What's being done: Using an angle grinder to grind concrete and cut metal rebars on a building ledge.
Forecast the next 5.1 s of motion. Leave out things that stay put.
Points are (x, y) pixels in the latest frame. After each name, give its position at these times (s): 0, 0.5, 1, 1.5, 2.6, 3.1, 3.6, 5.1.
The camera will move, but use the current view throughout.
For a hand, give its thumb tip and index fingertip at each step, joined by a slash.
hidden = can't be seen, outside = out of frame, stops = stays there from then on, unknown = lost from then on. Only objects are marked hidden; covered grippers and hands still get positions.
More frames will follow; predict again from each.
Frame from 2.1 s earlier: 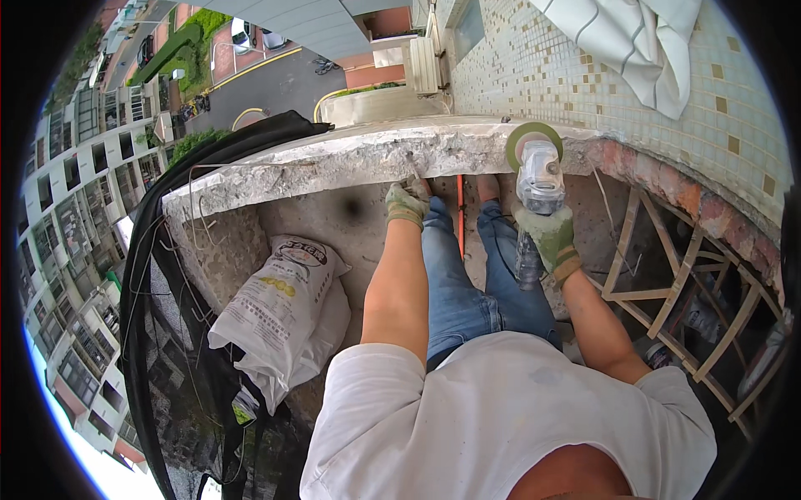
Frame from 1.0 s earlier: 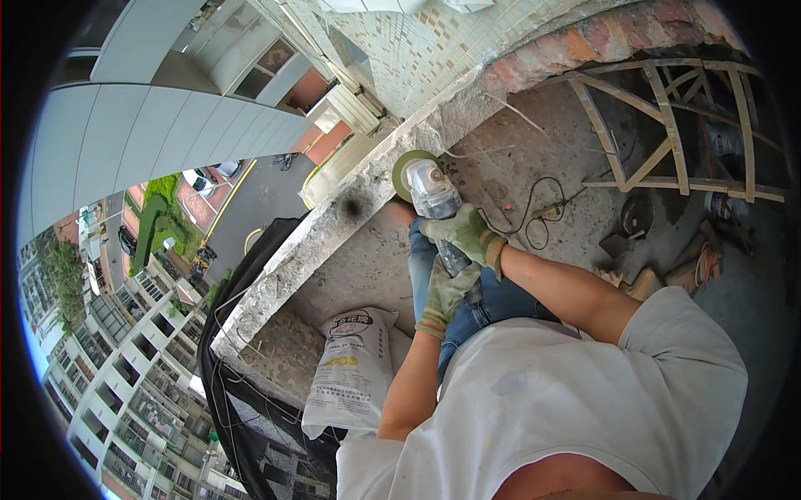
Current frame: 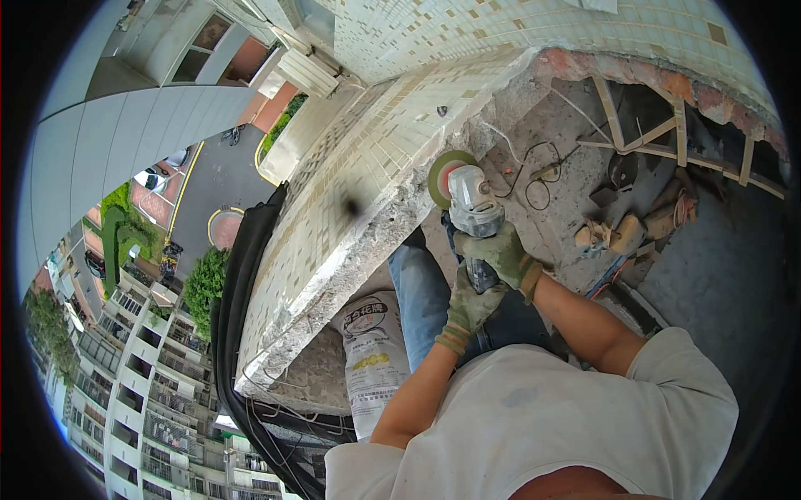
angle grinder with green disc: (474, 210) (458, 165) (463, 158) (461, 160) (459, 162) (457, 161) (456, 158) (605, 251)
short bent rebar piece: (506, 139) (506, 139) (506, 139) (506, 139) (506, 139) (506, 139) (506, 139) (493, 155)
left hand: (504, 283)/(482, 267) (467, 247)/(433, 218) (462, 236)/(427, 203) (461, 235)/(428, 203) (458, 237)/(425, 204) (454, 238)/(423, 202) (452, 236)/(421, 203) (527, 163)/(525, 157)
right hand: (459, 239)/(462, 229) (440, 191)/(439, 184) (448, 181)/(444, 173) (443, 184)/(442, 173) (445, 180)/(442, 173) (446, 178)/(444, 174) (447, 175)/(446, 173) (590, 263)/(590, 253)

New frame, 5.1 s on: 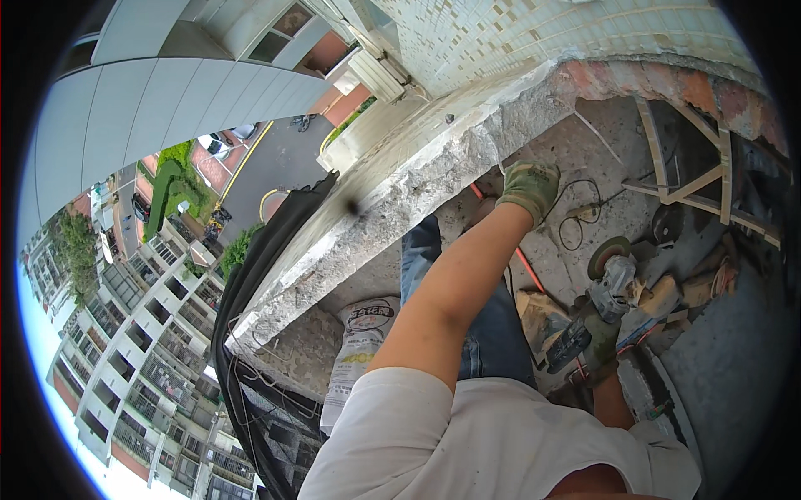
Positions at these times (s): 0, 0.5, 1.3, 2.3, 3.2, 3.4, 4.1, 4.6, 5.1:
angle grinder with green disc: (608, 297) (613, 299) (617, 304) (599, 275) (525, 135) (526, 135) (529, 134) (525, 129) (523, 128)
short bent rebar piece: (504, 172) (484, 167) (564, 201) hidden hidden hidden hidden hidden hidden
left hand: (539, 187)/(540, 180) (505, 198)/(505, 198) (517, 179)/(510, 155) (481, 132)/(479, 141) (510, 216)/(496, 198) (513, 215)/(497, 194) (517, 211)/(504, 197) (510, 209)/(496, 197) (507, 209)/(494, 193)
right hand: (588, 308)/(592, 296) (590, 311)/(594, 295) (599, 319)/(600, 298) (576, 294)/(579, 272) (517, 149)/(510, 142) (515, 148)/(508, 141) (516, 146)/(511, 141) stops

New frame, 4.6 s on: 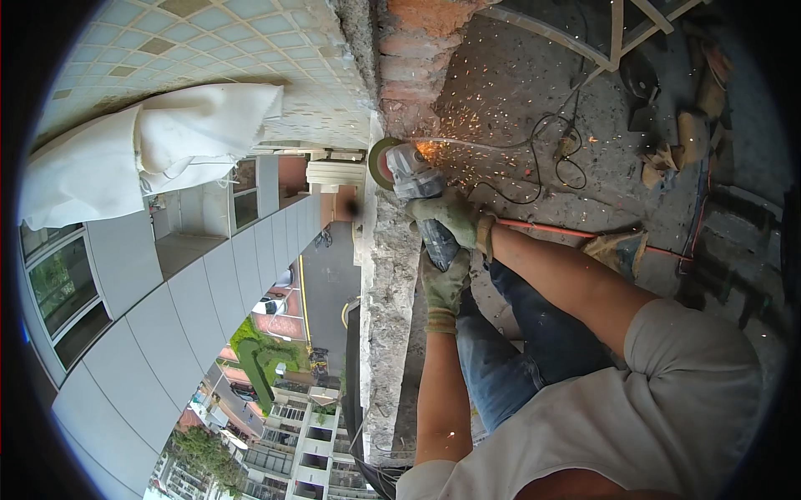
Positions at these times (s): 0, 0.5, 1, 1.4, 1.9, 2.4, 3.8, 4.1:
angle grinder with green disc: (417, 181) (414, 183) (413, 184) (412, 186) (544, 242) (629, 279) (647, 356) (651, 371)
thin, nearly straight rebar piece: (464, 141) (464, 141) (464, 141) (464, 141) (464, 141) (468, 193) (632, 181) hidden
left hand: (464, 253)/(451, 247) (461, 254)/(447, 245) (459, 255)/(445, 247) (461, 258)/(447, 249) (545, 151)/(519, 126) (509, 189)/(490, 187) (629, 230)/(611, 213) (741, 309)/(741, 299)
right hand: (411, 210)/(410, 206) (410, 210)/(410, 208) (408, 213)/(408, 208) (408, 214)/(407, 211) (544, 270)/(540, 261) (623, 294)/(619, 290) (642, 360)/(639, 354) (647, 372)/(644, 367)

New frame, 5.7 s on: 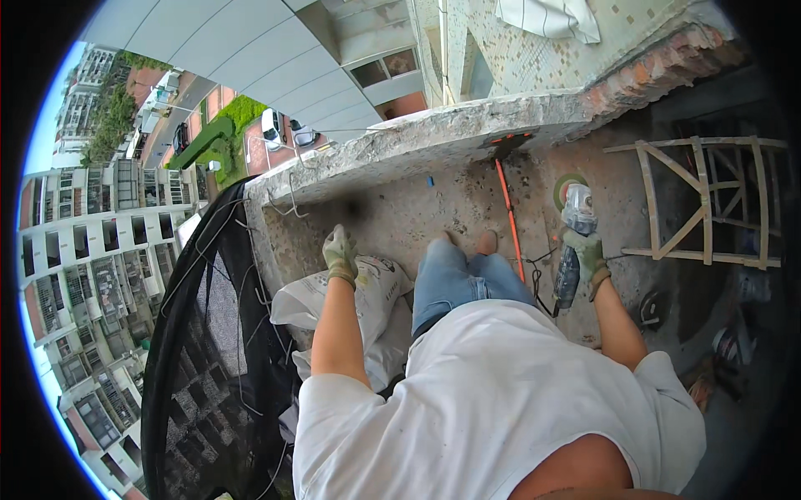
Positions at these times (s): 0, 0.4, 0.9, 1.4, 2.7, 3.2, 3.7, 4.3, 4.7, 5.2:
angle grinder with green disc: (578, 217) (551, 175) (527, 144) (463, 146) (412, 156) (410, 155) (405, 155) (402, 153) (405, 156) (477, 172)
long hooked rebar piece: (293, 150) (293, 150) (299, 167) (336, 172) (325, 154) (322, 155) (319, 155) (318, 157) (322, 155) (330, 156)
left hand: (339, 227)/(343, 231) (288, 151)/(284, 159) (293, 144)/(297, 143) (318, 181)/(313, 179) (298, 167)/(296, 163) (297, 167)/(295, 163) (296, 167)/(294, 163) (295, 168)/(293, 165) (294, 169)/(292, 165) (311, 168)/(305, 166)
right hand: (568, 237)/(568, 236) (541, 196)/(542, 194) (518, 163)/(521, 163) (466, 162)/(466, 151) (417, 170)/(425, 166) (415, 170)/(423, 165) (411, 168)/(419, 165) (408, 166)/(415, 161) (413, 167)/(418, 164) (483, 184)/(482, 170)

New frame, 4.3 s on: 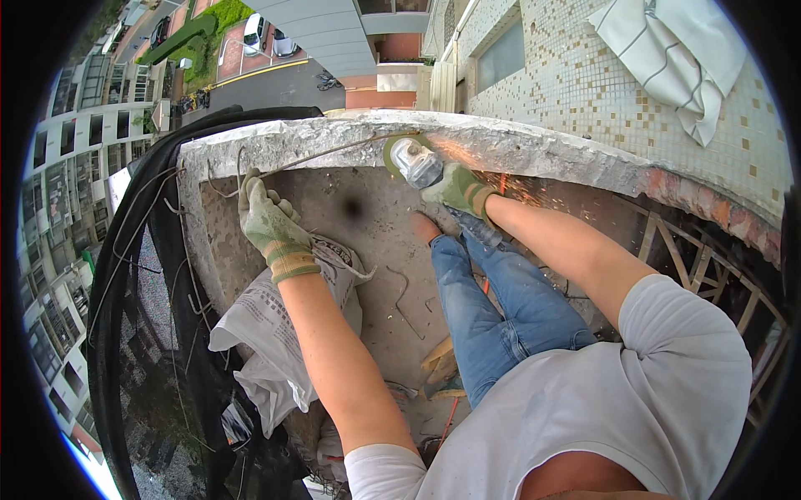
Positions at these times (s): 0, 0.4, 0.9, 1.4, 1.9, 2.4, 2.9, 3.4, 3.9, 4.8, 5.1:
angle grinder with green disc: (422, 169) (424, 175) (512, 236) (577, 240) (572, 225) (519, 253) (471, 314) (506, 258) (486, 189) (483, 200) (455, 202)
long hooked rebar piece: (298, 162) (305, 158) (319, 182) (408, 263) (410, 342) (425, 389) (440, 471) hidden hidden hidden hidden
left hand: (257, 181)/(255, 172) (255, 182)/(254, 171) (287, 216)/(275, 201) (405, 320)/(370, 292) (416, 355)/(402, 349) (426, 395)/(430, 389) (437, 475)/(438, 465) (379, 394)/(378, 387) (375, 228)/(361, 217) (363, 221)/(363, 213) (408, 246)/(408, 240)
right hand: (425, 195)/(435, 185) (431, 198)/(437, 189) (515, 259)/(517, 234) (575, 262)/(581, 240) (573, 251)/(572, 227) (523, 273)/(516, 254) (484, 331)/(483, 314) (506, 296)/(512, 261) (482, 222)/(493, 196) (473, 228)/(483, 204) (448, 226)/(460, 202)

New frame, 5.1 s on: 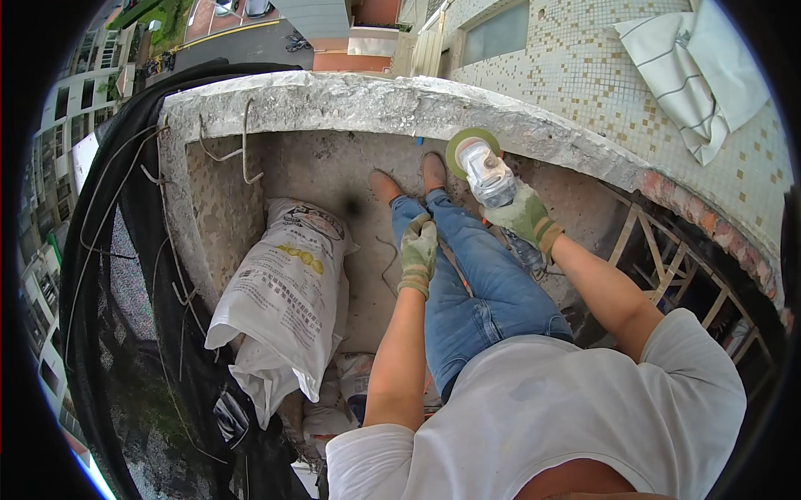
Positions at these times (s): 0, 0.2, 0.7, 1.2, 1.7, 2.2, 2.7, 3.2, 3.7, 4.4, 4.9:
angle grinder with green disc: (491, 182) (475, 166) (450, 155) (441, 155) stops
left hand: (427, 222)/(424, 215) (460, 215)/(455, 202) (465, 194)/(479, 190) (473, 198)/(468, 188) (465, 192)/(469, 181) (457, 188)/(470, 180) (464, 191)/(473, 180) (471, 192)/(470, 178) (455, 185)/(467, 179) (465, 188)/(470, 178) (452, 194)/(446, 192)
right hand: (484, 206)/(493, 183) (466, 193)/(478, 169) (447, 182)/(455, 167) (440, 179)/(447, 165) (443, 181)/(450, 166) (441, 181)/(447, 167) (442, 183)/(448, 172) (440, 177)/(448, 169) stops

